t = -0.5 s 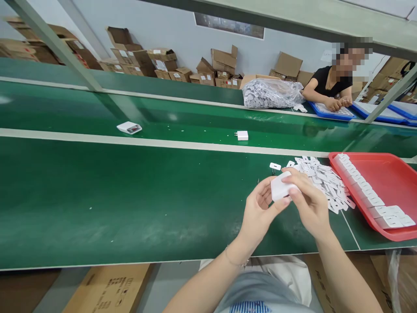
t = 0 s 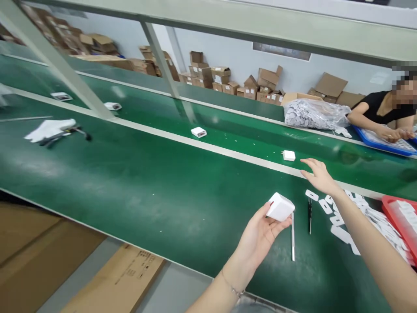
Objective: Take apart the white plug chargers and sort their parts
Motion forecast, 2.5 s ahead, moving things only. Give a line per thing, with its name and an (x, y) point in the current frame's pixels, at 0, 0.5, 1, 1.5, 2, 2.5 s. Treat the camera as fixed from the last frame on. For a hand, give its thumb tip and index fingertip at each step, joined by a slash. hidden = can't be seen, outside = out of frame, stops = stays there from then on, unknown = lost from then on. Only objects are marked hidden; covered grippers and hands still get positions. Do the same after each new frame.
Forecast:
white plug charger: (280, 208) (245, 201) (255, 216) (315, 252) (324, 274) (322, 279)
white plug charger: (289, 156) (290, 157) (260, 187) (279, 196) stops
white charger end cover: (272, 203) (235, 198) (250, 220) (357, 256) hidden hidden
left hand: (271, 202)/(280, 203) (240, 199)/(252, 198) (259, 219)/(264, 205) (331, 278)/(318, 238) outside/(329, 258) outside/(324, 257)
right hand: (301, 171)/(299, 162) (283, 160)/(283, 155) (269, 196)/(258, 187) (358, 251)/(357, 252) (326, 251)/(320, 248) (322, 251)/(315, 247)

